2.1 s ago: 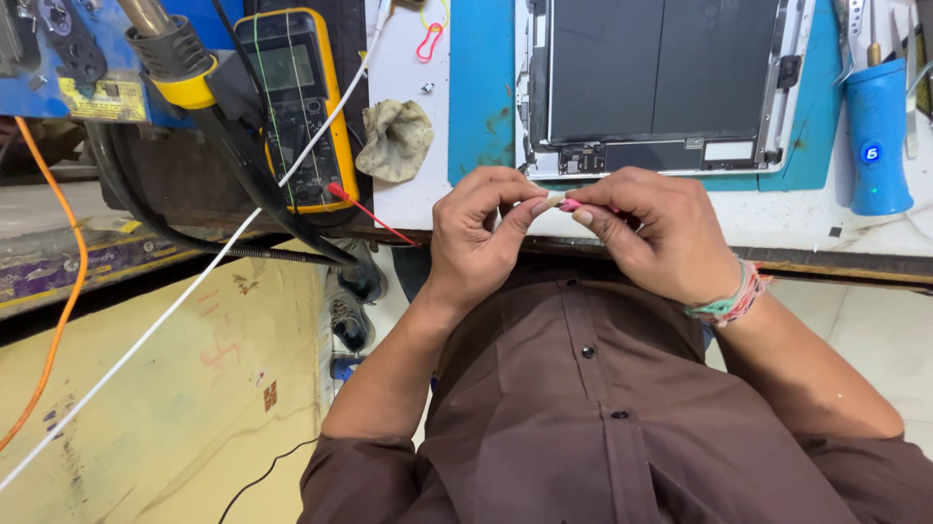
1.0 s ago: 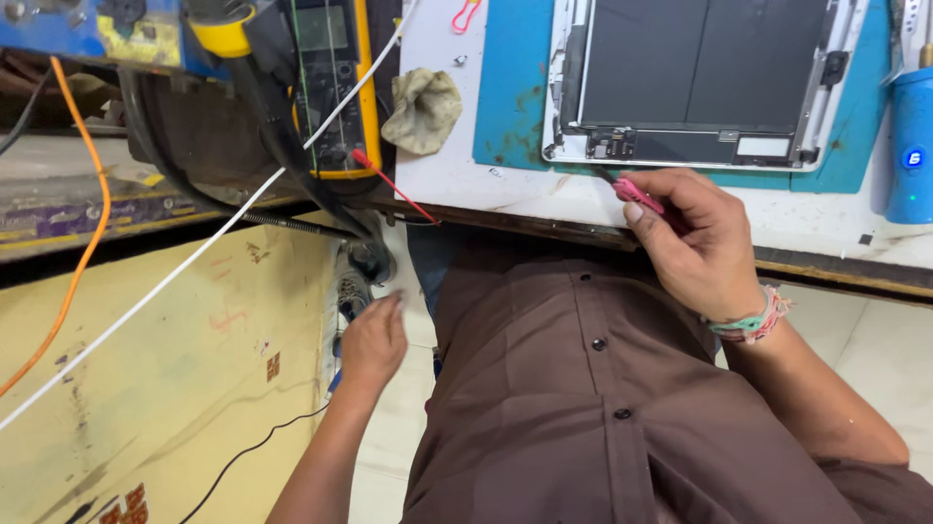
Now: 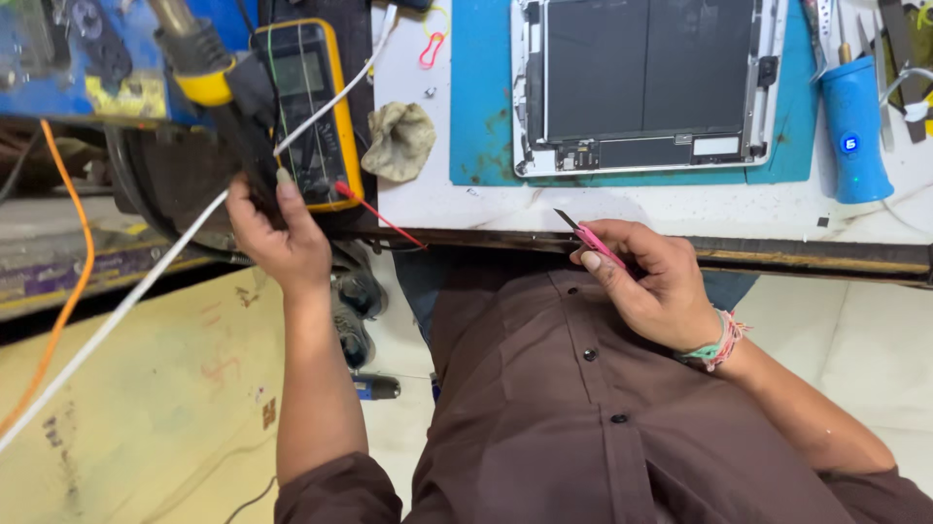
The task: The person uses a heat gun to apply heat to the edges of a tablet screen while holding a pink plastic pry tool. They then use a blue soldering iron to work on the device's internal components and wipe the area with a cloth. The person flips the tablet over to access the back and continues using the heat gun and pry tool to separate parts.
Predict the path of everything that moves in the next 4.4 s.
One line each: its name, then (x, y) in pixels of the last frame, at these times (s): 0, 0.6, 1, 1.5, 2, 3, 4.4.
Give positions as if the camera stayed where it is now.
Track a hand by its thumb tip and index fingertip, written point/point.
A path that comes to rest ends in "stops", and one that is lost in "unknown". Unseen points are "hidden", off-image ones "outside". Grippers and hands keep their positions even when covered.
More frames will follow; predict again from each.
pink-handled blade tool: (592, 240) (610, 245) (596, 204) (543, 200) (577, 57) (579, 27) (585, 12)
black and yellow heat gun: (219, 99) (318, 78) (579, 167) (492, 135) (486, 83) outside outside
opened tablet: (646, 76) (646, 76) (646, 76) (646, 76) (646, 76) (646, 76) (699, 29)
left hand: (283, 177)/(259, 161) (359, 183)/(306, 162) (511, 290)/(491, 271) (441, 234)/(376, 147) unknown
right hand: (590, 255)/(583, 226) (569, 256)/(567, 225) (541, 211)/(528, 192) (512, 210)/(494, 184) (586, 69)/(588, 54) (588, 33)/(588, 20) (598, 22)/(601, 11)

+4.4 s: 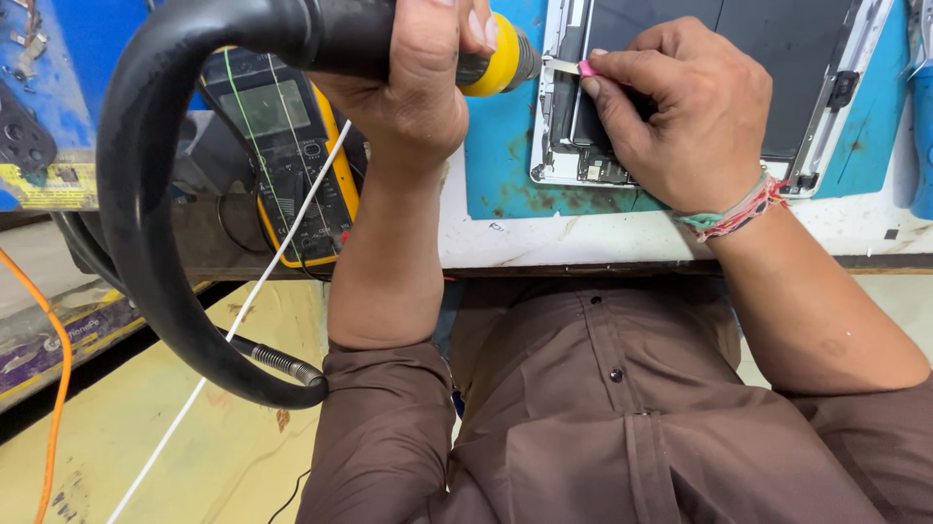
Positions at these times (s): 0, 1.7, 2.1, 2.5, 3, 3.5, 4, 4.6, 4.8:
pink-handled blade tool: (586, 68) (628, 5) (611, 116) (572, 156) (569, 152) (570, 140) (570, 124) (572, 102) (571, 116)
black and yellow heat gun: (459, 51) (410, 145) (434, 230) (457, 163) (470, 134) (468, 116) (471, 99) (453, 153) (452, 147)
opened tablet: (714, 65) (696, 109) (693, 152) (693, 146) (693, 146) (693, 146) (695, 140) (693, 132) (693, 129)
left hand: outside (331, 87)/(342, 102) (376, 182)/(373, 193) (425, 89)/(424, 113) (441, 58)/(440, 79) (439, 46)/(439, 63) (444, 37)/(429, 39) (405, 98)/(409, 119) (411, 89)/(414, 117)
right hand: (601, 78)/(604, 68) (618, 35)/(625, 22) (604, 131)/(602, 102) (577, 165)/(574, 147) (576, 160)/(574, 147) (579, 149)/(575, 137) (571, 133)/(576, 117) (574, 106)/(582, 102) (578, 125)/(582, 117)

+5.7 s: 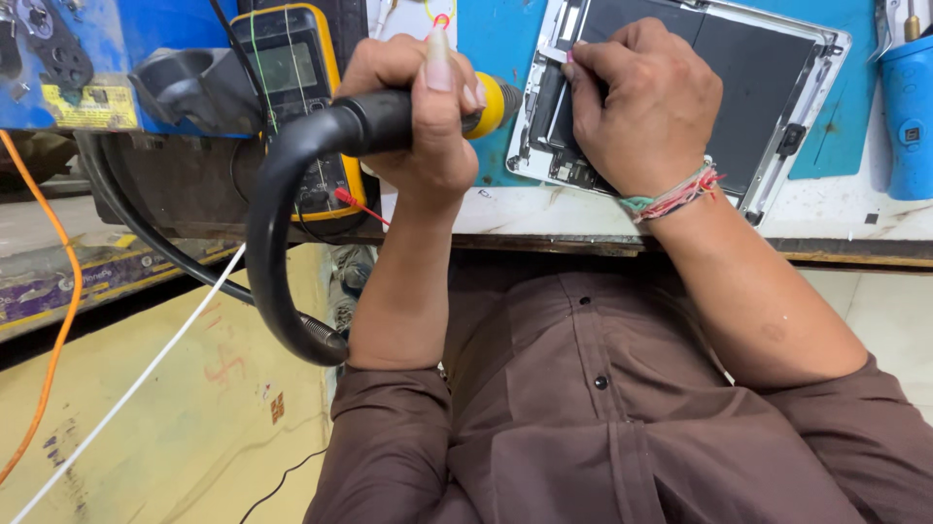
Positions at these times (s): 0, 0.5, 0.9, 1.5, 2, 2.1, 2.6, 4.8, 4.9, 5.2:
pink-handled blade tool: (569, 58) (584, 43) (582, 62) (585, 51) (579, 45) (581, 46) (581, 43) hidden (616, 32) (597, 84)
black and yellow heat gun: (459, 111) (457, 115) (467, 95) (482, 95) (476, 95) (471, 95) (474, 81) (385, 149) (388, 162) (414, 173)
opened tablet: (682, 90) (681, 107) (681, 107) (681, 107) (681, 107) (681, 107) (681, 107) hidden (655, 120) (667, 154)
left hand: (438, 62)/(437, 83) (424, 65)/(425, 82) (435, 54)/(435, 69) (469, 56)/(467, 76) (458, 52)/(463, 73) (447, 51)/(453, 69) (446, 51)/(449, 64) (297, 230)/(302, 202) (304, 233)/(312, 205) (343, 212)/(348, 201)
right hand: (581, 66)/(580, 60) (591, 50)/(595, 46) (598, 74)/(596, 66) (592, 59)/(595, 57) stops

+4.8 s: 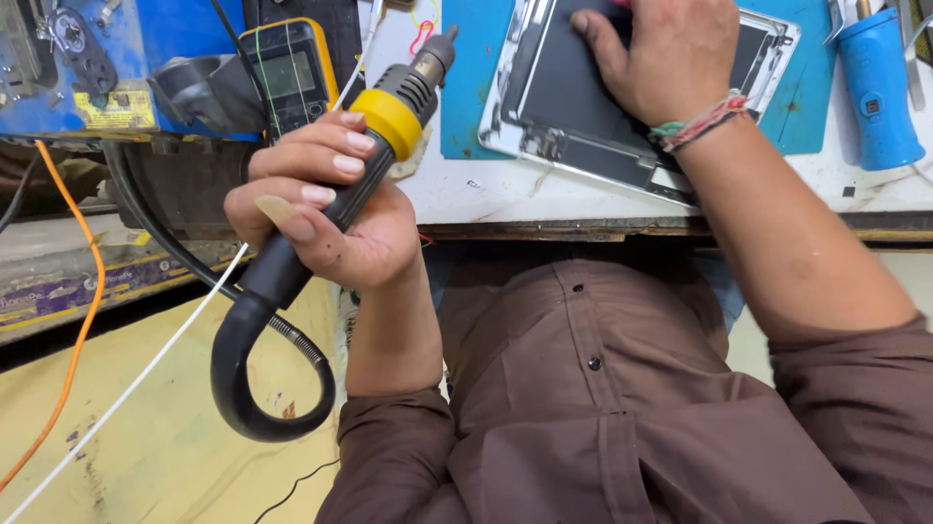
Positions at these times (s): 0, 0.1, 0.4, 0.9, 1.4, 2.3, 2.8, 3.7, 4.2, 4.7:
pink-handled blade tool: hidden (599, 25) (582, 75) (557, 87) (559, 87) (559, 13) (552, 53) (554, 116) (547, 157) (539, 163)
black and yellow heat gun: (375, 140) (379, 151) (404, 162) (404, 159) (408, 157) (411, 157) (426, 144) (436, 187) (430, 215) (429, 200)
opened tablet: hidden (641, 106) (652, 136) stops
left hand: (295, 215)/(301, 193) (302, 219)/(311, 197) (338, 199)/(344, 192) (352, 196)/(352, 191) (355, 199)/(358, 191) (363, 197)/(363, 189) (379, 187)/(380, 175) (406, 198)/(407, 196) (392, 217)/(396, 222) (386, 192)/(392, 196)

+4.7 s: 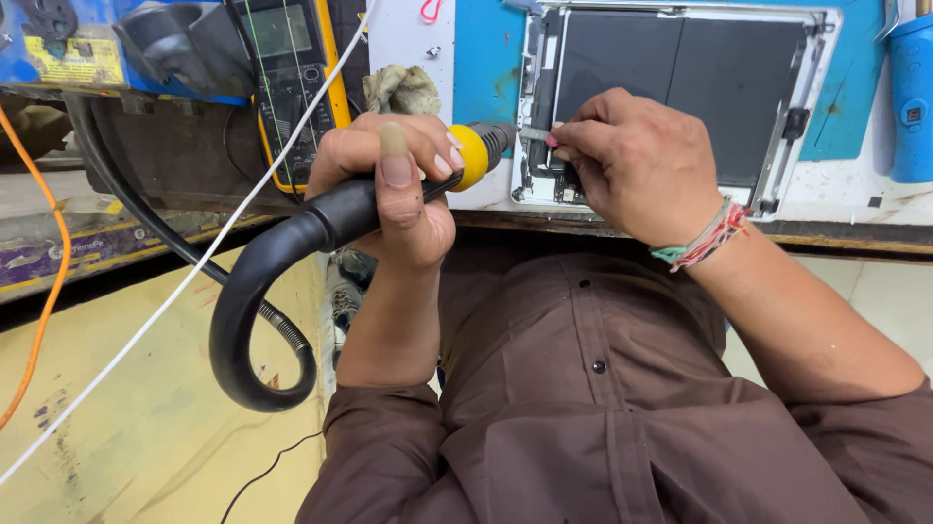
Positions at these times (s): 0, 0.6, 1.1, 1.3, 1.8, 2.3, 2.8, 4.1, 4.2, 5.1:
pink-handled blade tool: (551, 140) (548, 149) (549, 148) (550, 149) (548, 155) (544, 157) (575, 145) (622, 86) (625, 91) (635, 94)
black and yellow heat gun: (442, 166) (438, 172) (440, 157) (446, 142) (449, 126) (418, 169) (369, 214) (420, 148) (425, 143) (450, 99)
opened tablet: (675, 108) (659, 99) (668, 63) stops
left hand: (397, 153)/(401, 160) (397, 148)/(397, 158) (401, 125)/(401, 134) (424, 99)/(423, 116) (420, 67)/(419, 91) (354, 139)/(359, 146) (281, 197)/(302, 210) (389, 116)/(389, 128) (393, 112)/(393, 125) (404, 56)/(406, 74)
right hand: (562, 150)/(558, 137) (571, 152)/(553, 144) (569, 154)/(557, 146) (573, 153)/(555, 147) (588, 156)/(556, 157) (586, 161)/(549, 148) (579, 169)/(574, 139) (637, 101)/(636, 82) (639, 103)/(636, 85) (645, 103)/(648, 88)

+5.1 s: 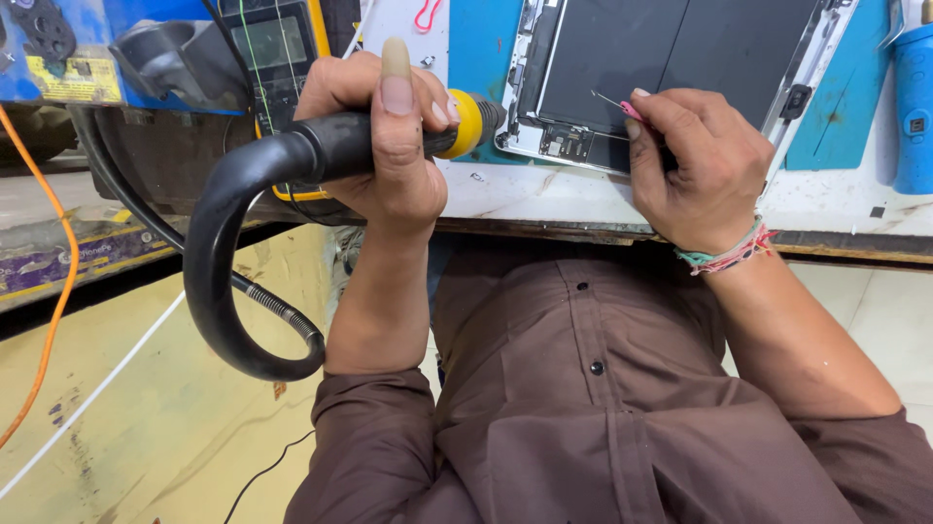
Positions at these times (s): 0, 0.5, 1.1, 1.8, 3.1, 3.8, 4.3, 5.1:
pink-handled blade tool: (628, 109) (622, 111) (613, 116) (611, 119) (559, 201) (568, 148) (538, 138) (534, 115)
black and yellow heat gun: (437, 128) (434, 111) (136, 135) (172, 70) (164, 71) stops
stained beige cloth: (381, 114) (381, 114) (381, 114) (381, 114) (526, 166) (414, 73) stops
left hand: (393, 83)/(396, 98) (391, 67)/(396, 81) (80, 278)/(131, 173) (203, 163)/(256, 125) (508, 168)/(517, 150) (520, 185)/(503, 168) (524, 176)/(523, 147) (522, 173)/(525, 143)
right hand: (639, 117)/(641, 103) (638, 120)/(637, 108) (625, 127)/(626, 113) (621, 129)/(621, 117) (562, 216)/(553, 204) (560, 165)/(563, 139) (549, 153)/(544, 129) (553, 125)/(547, 112)

